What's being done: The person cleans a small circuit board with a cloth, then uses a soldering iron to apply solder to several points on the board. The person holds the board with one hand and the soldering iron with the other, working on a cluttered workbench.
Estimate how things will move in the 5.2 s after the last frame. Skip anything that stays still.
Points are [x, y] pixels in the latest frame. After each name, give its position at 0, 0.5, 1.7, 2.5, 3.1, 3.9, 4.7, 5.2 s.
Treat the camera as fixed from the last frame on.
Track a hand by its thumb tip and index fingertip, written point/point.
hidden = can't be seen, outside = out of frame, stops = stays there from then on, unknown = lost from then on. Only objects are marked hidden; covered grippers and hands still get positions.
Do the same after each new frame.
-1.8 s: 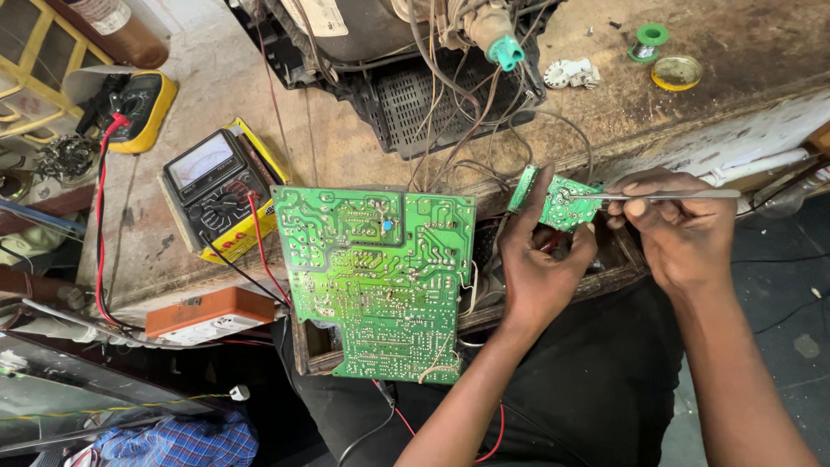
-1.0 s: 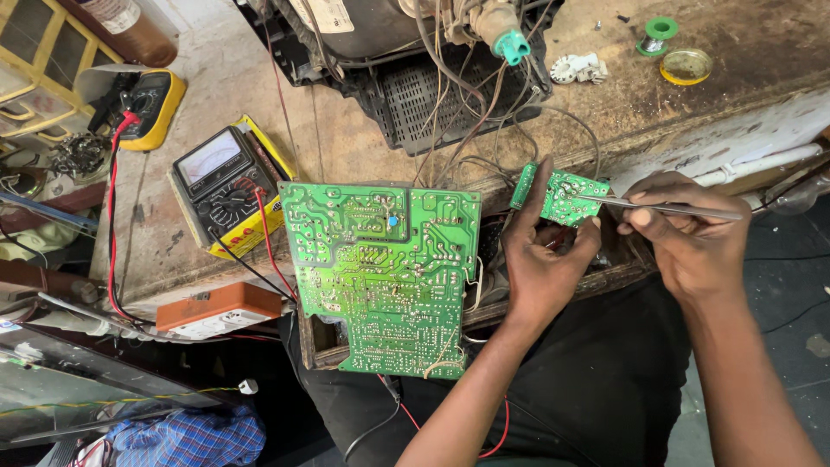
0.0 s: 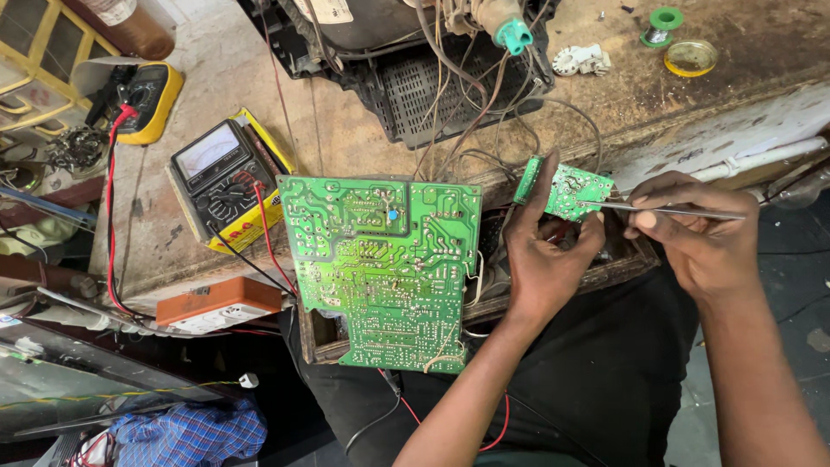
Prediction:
metal tweezers: [661, 209] [666, 210] [674, 203] [660, 209] [671, 209] [668, 204] outside [772, 51]
right hand: [643, 221]/[645, 209] [644, 221]/[649, 210] [654, 216]/[660, 204] [636, 220]/[643, 208] [648, 221]/[653, 210] [652, 217]/[656, 207] [821, 123]/outside outside

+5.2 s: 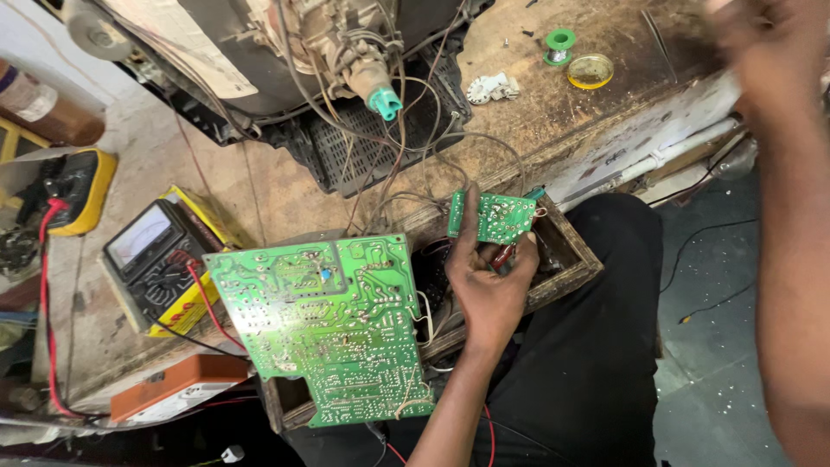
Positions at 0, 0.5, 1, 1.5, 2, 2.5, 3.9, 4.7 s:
red and yellow soldering iron: hidden hidden [760, 55] [746, 58] [728, 55] [727, 56] [669, 145] [647, 149]
right hand: [714, 21]/[724, 6] [791, 47]/[781, 50] [787, 79]/[767, 88] [788, 79]/[759, 93] [788, 76]/[751, 97] [785, 78]/[747, 100] [724, 131]/[701, 145] [697, 132]/[674, 153]

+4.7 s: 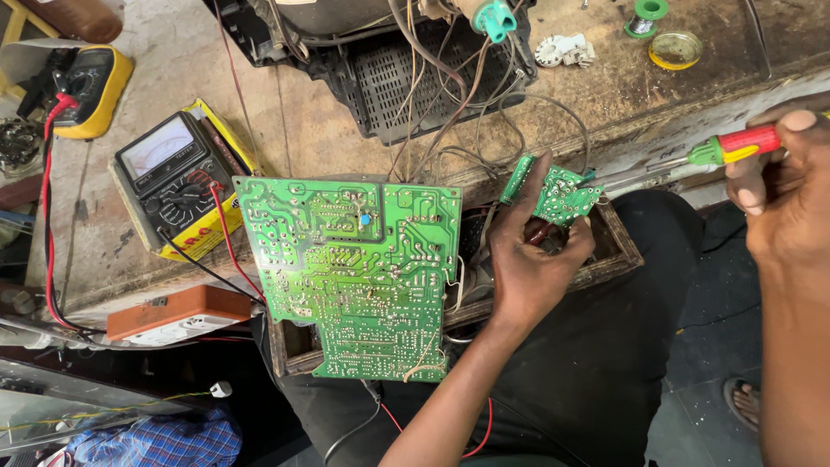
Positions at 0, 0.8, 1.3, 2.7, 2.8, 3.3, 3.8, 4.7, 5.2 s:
red and yellow soldering iron: [731, 147] [733, 147] [734, 151] [782, 93] [781, 92] [788, 92] [713, 162] stops
right hand: [796, 137]/[762, 156] [799, 142]/[776, 153] [797, 144]/[771, 156] outside/[794, 134] outside/[791, 136] outside/[795, 129] [777, 152]/[754, 165] [777, 154]/[751, 166] [783, 158]/[753, 170]

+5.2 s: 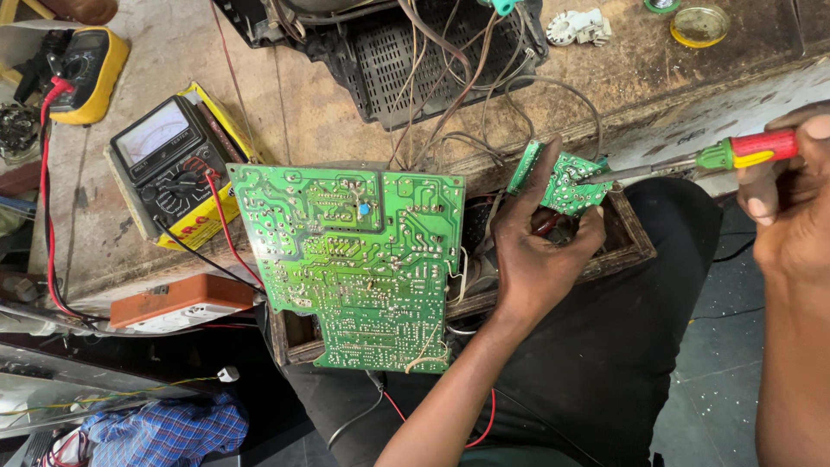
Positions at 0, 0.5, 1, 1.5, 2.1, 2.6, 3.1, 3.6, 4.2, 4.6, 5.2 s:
red and yellow soldering iron: [739, 152] [737, 156] [822, 84] [789, 75] [784, 71] [758, 153] [730, 158] [732, 161] [720, 220] [701, 241] [728, 239]
right hand: [815, 148]/[781, 161] [812, 154]/[784, 164] outside/[821, 116] outside/[804, 112] outside/[810, 100] outside/[799, 144] [804, 150]/[761, 166] [803, 148]/[762, 163] [790, 241]/[767, 233] [756, 260]/[754, 252] [784, 257]/[768, 248]

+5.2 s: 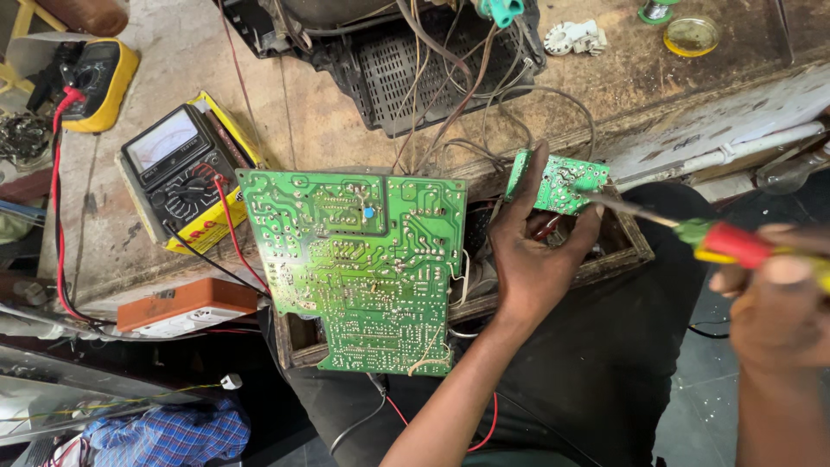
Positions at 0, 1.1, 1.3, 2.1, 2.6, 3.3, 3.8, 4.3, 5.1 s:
red and yellow soldering iron: [720, 240] [745, 105] [744, 104] [778, 113] [796, 150] [731, 170] [732, 169] [776, 149] [754, 84]
right hand: [774, 257]/[759, 248] [807, 117]/[765, 137] [809, 120]/[763, 139] outside/[815, 134] outside/[805, 157] [805, 161]/[783, 173] [803, 161]/[770, 174] outside/[786, 166] [820, 93]/[763, 115]

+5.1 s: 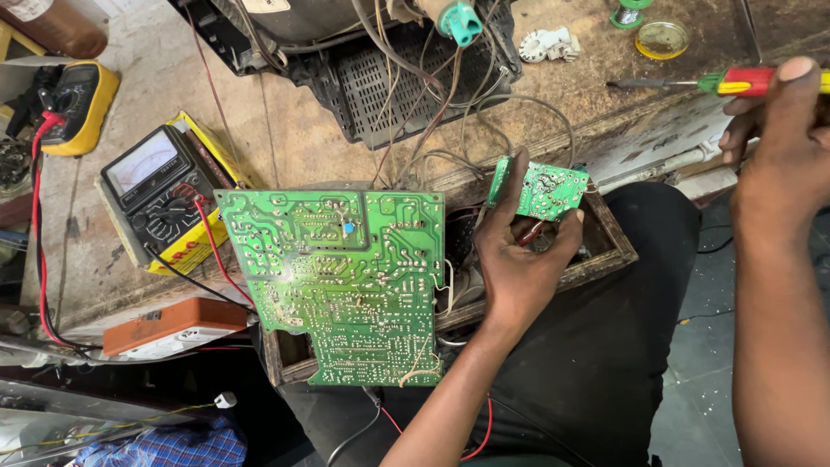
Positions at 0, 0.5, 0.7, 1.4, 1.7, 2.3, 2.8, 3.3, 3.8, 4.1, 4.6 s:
red and yellow soldering iron: [734, 82] [736, 82] [747, 86] [713, 158] [716, 156] [719, 161] [721, 172] [771, 146] [731, 78] [724, 82] [696, 72]
right hand: [798, 89]/[744, 112] [798, 96]/[747, 115] [800, 106]/[757, 117] [785, 142]/[756, 155] [784, 142]/[750, 158] [790, 148]/[750, 173] [793, 159]/[753, 183] [819, 142]/[776, 152] [793, 92]/[742, 111] [787, 93]/[739, 114] [757, 75]/[721, 93]

